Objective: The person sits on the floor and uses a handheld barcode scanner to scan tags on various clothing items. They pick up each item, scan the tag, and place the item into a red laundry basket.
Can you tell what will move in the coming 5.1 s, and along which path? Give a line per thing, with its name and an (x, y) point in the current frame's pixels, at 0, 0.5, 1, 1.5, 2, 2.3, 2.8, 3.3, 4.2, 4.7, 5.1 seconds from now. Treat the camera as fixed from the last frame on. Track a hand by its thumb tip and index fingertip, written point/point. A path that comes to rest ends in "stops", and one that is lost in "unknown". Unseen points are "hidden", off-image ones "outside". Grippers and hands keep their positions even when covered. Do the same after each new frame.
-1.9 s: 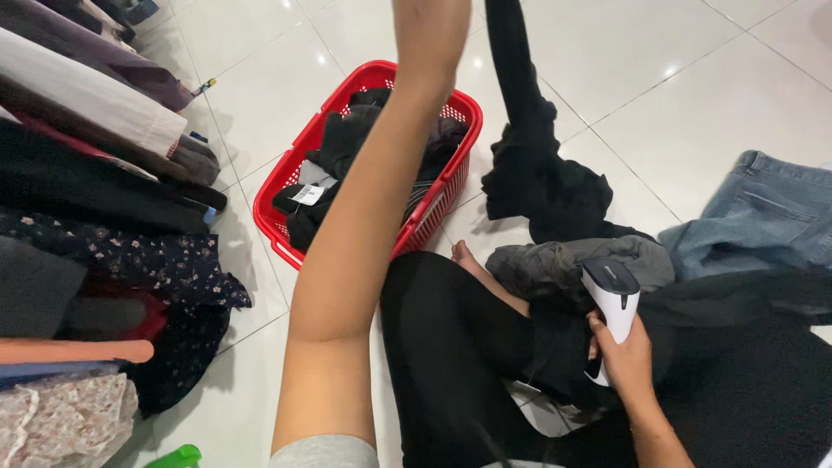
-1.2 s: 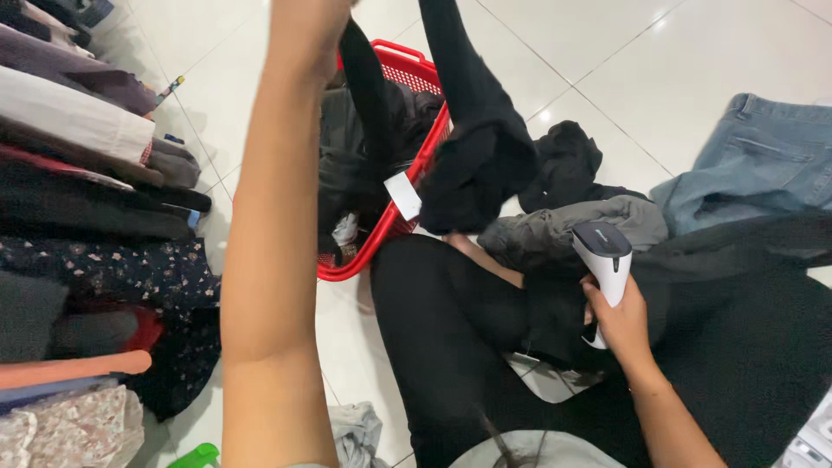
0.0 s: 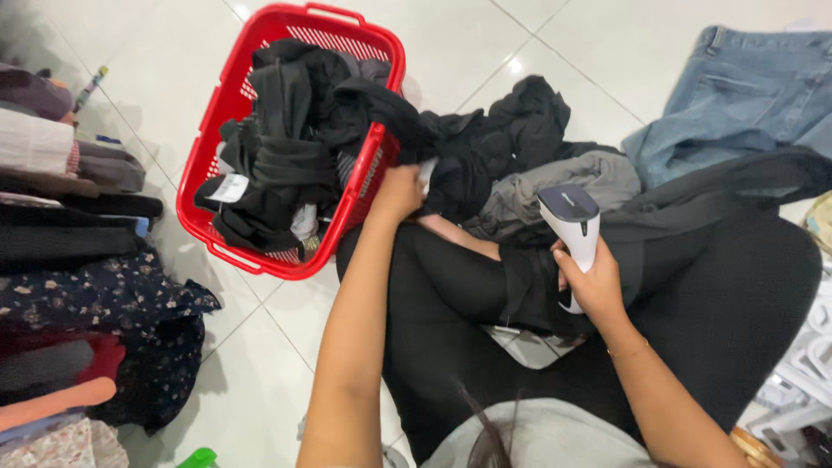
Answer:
white handheld barcode scanner: (573, 227) (532, 234) (513, 226) (518, 227) (524, 231) (528, 233) (533, 236) (533, 237) (548, 230) stops
black long-sleeved garment: (449, 153) (446, 147) (444, 141) (439, 140) (439, 139) (441, 138) (441, 137) (451, 137) (457, 150) (384, 86) (133, 40)
left hand: (421, 183)/(421, 182) (478, 185)/(484, 160) (483, 189)/(486, 167) (487, 191)/(484, 171) (488, 193)/(483, 175) (479, 183)/(477, 167) (476, 187)/(475, 163) (464, 181)/(464, 164) (464, 182)/(447, 157) (376, 126)/(331, 80) (179, 102)/(86, 38)
right hand: (556, 252)/(560, 246) (525, 270)/(543, 236) (505, 267)/(521, 236) (508, 265)/(525, 235) (515, 269)/(533, 234) (519, 273)/(536, 238) (524, 276)/(541, 241) (525, 276)/(542, 242) (544, 260)/(555, 247) (539, 260)/(551, 248) (540, 261)/(548, 252)

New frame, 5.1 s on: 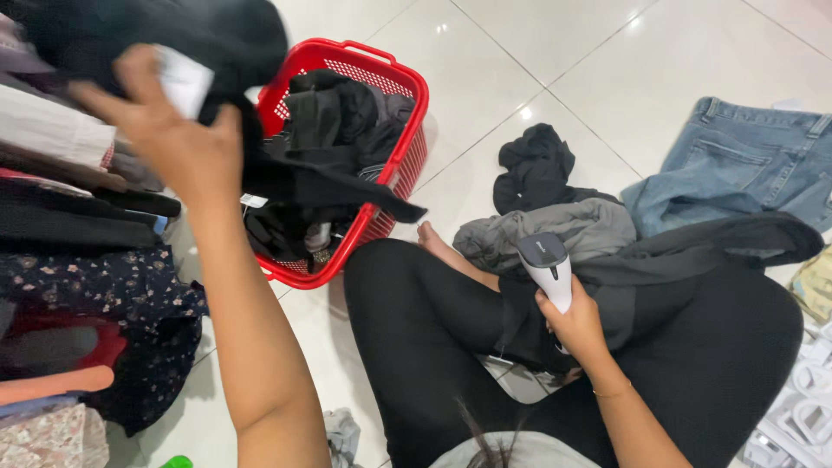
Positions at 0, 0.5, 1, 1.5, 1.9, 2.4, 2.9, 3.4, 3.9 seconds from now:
white handheld barcode scanner: (549, 269) (546, 268) (549, 268) (546, 268) (546, 272) (598, 276) (654, 283) stops
black long-sleeved garment: (195, 58) (312, 131) (315, 135) (295, 139) (321, 132) (310, 140) stops
gray garment: (546, 227) (546, 227) (546, 227) (546, 227) (546, 227) (546, 227) (561, 208) (498, 208) (507, 223)
left hand: (226, 115)/(160, 54) (343, 188)/(308, 153) (379, 198)/(380, 183) (206, 156)/(173, 138) (354, 186)/(333, 157) (541, 234)/(539, 193) (518, 202)/(513, 192) (447, 178)/(447, 170) (529, 243)/(525, 240)
right hand: (540, 296)/(548, 289) (534, 298)/(547, 287) (538, 298)/(555, 280) (536, 298)/(550, 281) (536, 301)/(554, 285) (578, 304)/(593, 300) (639, 288)/(634, 265) stops

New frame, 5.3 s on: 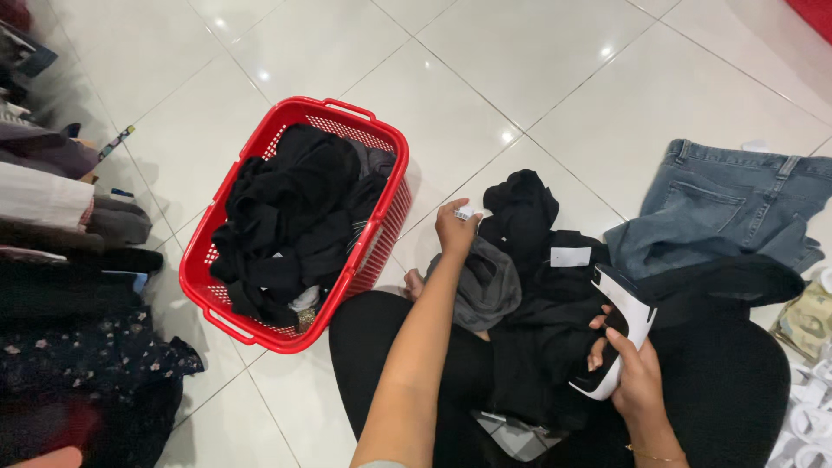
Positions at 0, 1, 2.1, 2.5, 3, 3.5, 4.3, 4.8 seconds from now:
white handheld barcode scanner: (624, 325) (548, 318) (536, 326) (543, 328) (551, 330) (624, 318) (603, 314) (599, 314)
gray garment: (481, 283) (450, 279) (448, 278) (446, 278) (491, 284) (478, 285) (438, 227) (340, 172)
left hand: (479, 215)/(468, 200) (505, 271)/(476, 227) (509, 274)/(478, 227) (497, 274)/(476, 228) (487, 264)/(467, 227) (465, 236)/(445, 204) (427, 242)/(412, 197) (361, 197)/(327, 153)
right hand: (608, 328)/(605, 308) (534, 363)/(546, 339) (534, 367)/(547, 334) (542, 369)/(553, 338) (546, 371)/(559, 340) (606, 341)/(615, 331) (587, 336)/(594, 327) (583, 337)/(592, 331)

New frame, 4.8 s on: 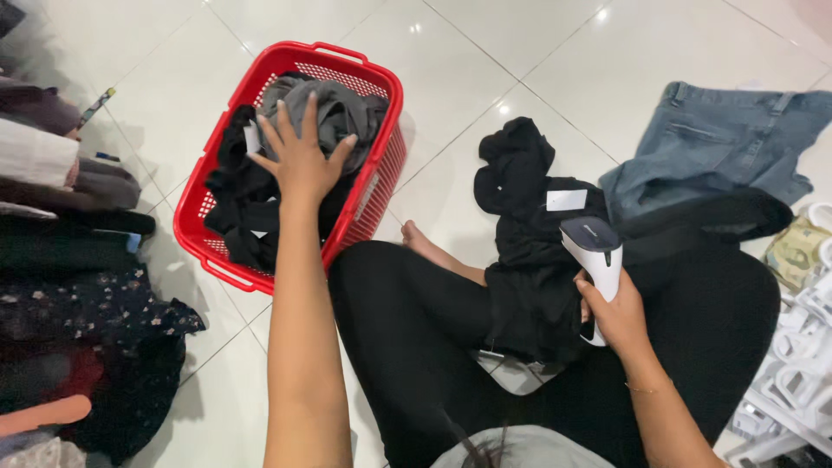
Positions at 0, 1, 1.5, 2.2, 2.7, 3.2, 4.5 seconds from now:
white handheld barcode scanner: (594, 257) (622, 267) (621, 267) (606, 258) (563, 242) (570, 240) (566, 258)
small black garment: (514, 164) (511, 170) (481, 165) (488, 183) (478, 192) (477, 192) (488, 199)
left hand: (352, 144)/(313, 96) (545, 217)/(540, 206) (499, 202)/(483, 201) (440, 164)/(465, 146) (503, 183)/(527, 188) (499, 183)/(526, 193) (470, 169)/(498, 168)
right hand: (578, 281)/(588, 275) (605, 275)/(602, 256) (605, 274)/(602, 255) (584, 277)/(588, 265) (540, 291)/(558, 264) (549, 281)/(561, 268) (558, 294)/(572, 267)

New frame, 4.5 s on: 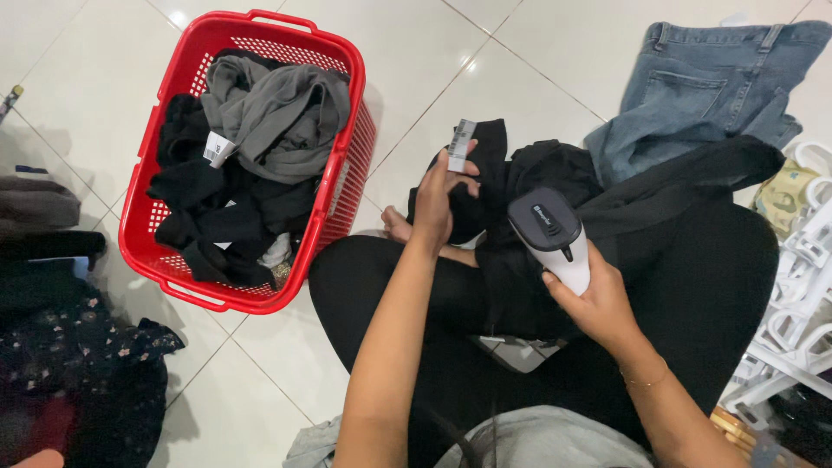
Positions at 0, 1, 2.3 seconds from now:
white handheld barcode scanner: (553, 237) (606, 223) (658, 227)
small black garment: (464, 182) (451, 157) (221, 203)
left hand: (441, 150)/(471, 144) (449, 184)/(437, 129) (571, 271)/(558, 198)
right hand: (547, 276)/(560, 244) (588, 239)/(587, 223) (662, 235)/(641, 208)

